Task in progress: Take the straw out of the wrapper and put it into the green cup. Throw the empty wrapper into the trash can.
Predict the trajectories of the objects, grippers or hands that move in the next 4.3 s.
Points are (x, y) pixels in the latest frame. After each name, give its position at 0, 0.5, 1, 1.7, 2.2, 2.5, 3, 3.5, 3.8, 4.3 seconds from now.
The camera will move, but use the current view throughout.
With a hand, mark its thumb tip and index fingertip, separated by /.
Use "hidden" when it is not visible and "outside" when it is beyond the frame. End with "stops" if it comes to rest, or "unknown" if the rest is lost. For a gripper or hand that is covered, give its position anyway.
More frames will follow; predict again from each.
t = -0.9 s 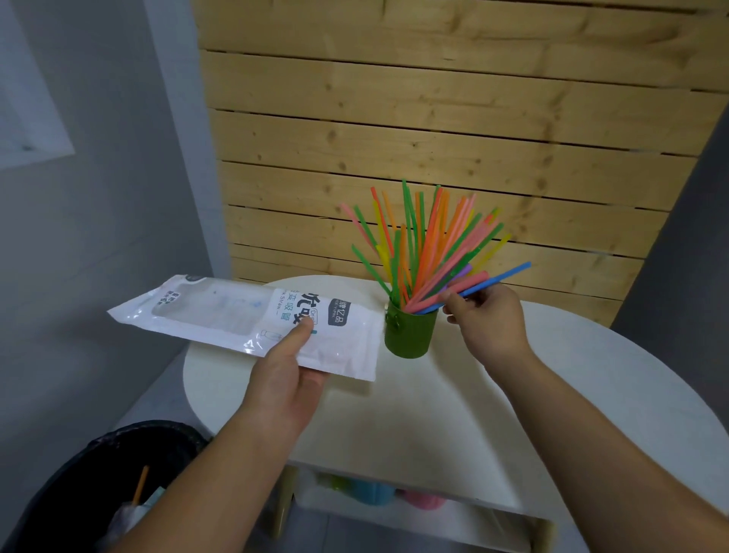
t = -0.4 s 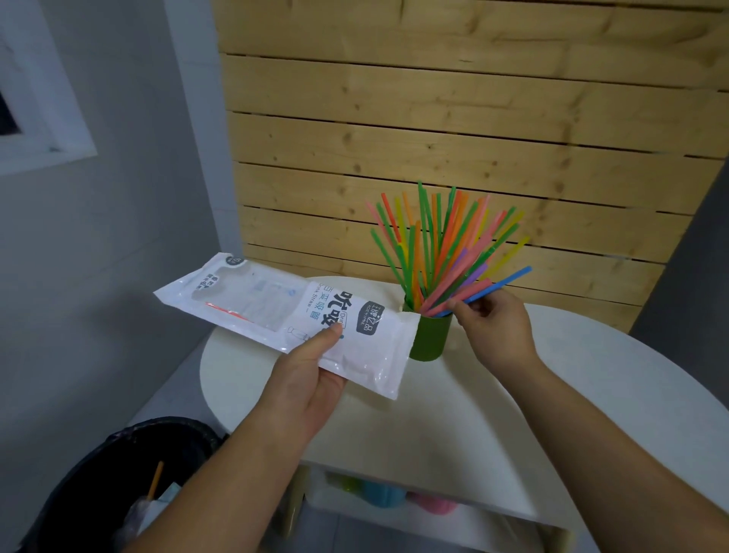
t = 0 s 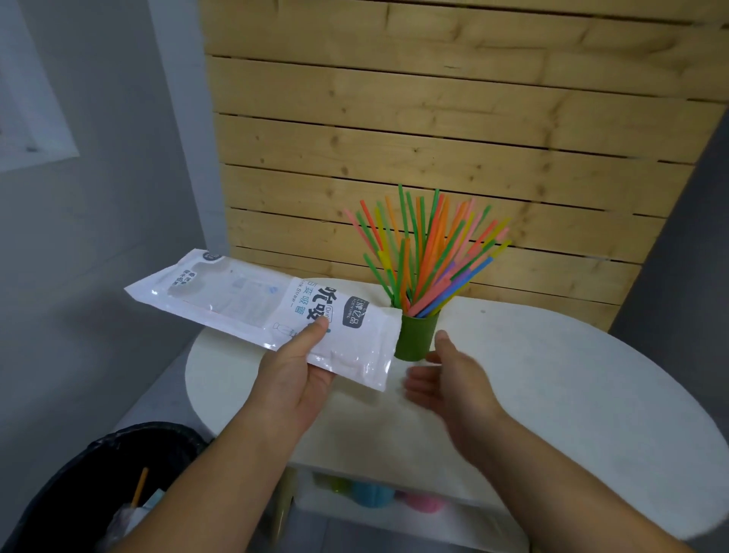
white plastic straw wrapper: (271, 312) (288, 269) (282, 266) (236, 313) (219, 330) (247, 324) (258, 327) (260, 329) (266, 328) (227, 403)
red-orange straw: (233, 295) (258, 269) (246, 248) (375, 337) (491, 300) (513, 292) (443, 298) hidden hidden hidden
left hand: (333, 321)/(324, 298) (348, 334)/(346, 304) (343, 316)/(341, 292) (297, 310)/(292, 297) (287, 313)/(275, 305) (312, 315)/(299, 305) (318, 322)/(308, 310) (315, 321)/(305, 309) (317, 322)/(311, 308) (234, 395)/(255, 382)
right hand: (438, 333)/(423, 361) (388, 348)/(348, 337) (387, 344)/(352, 337) (415, 331)/(409, 330) (549, 284)/(538, 291) (571, 269)/(564, 279) (467, 275)/(468, 289) (443, 291)/(452, 296) (437, 313)/(447, 330) (317, 390)/(304, 414)

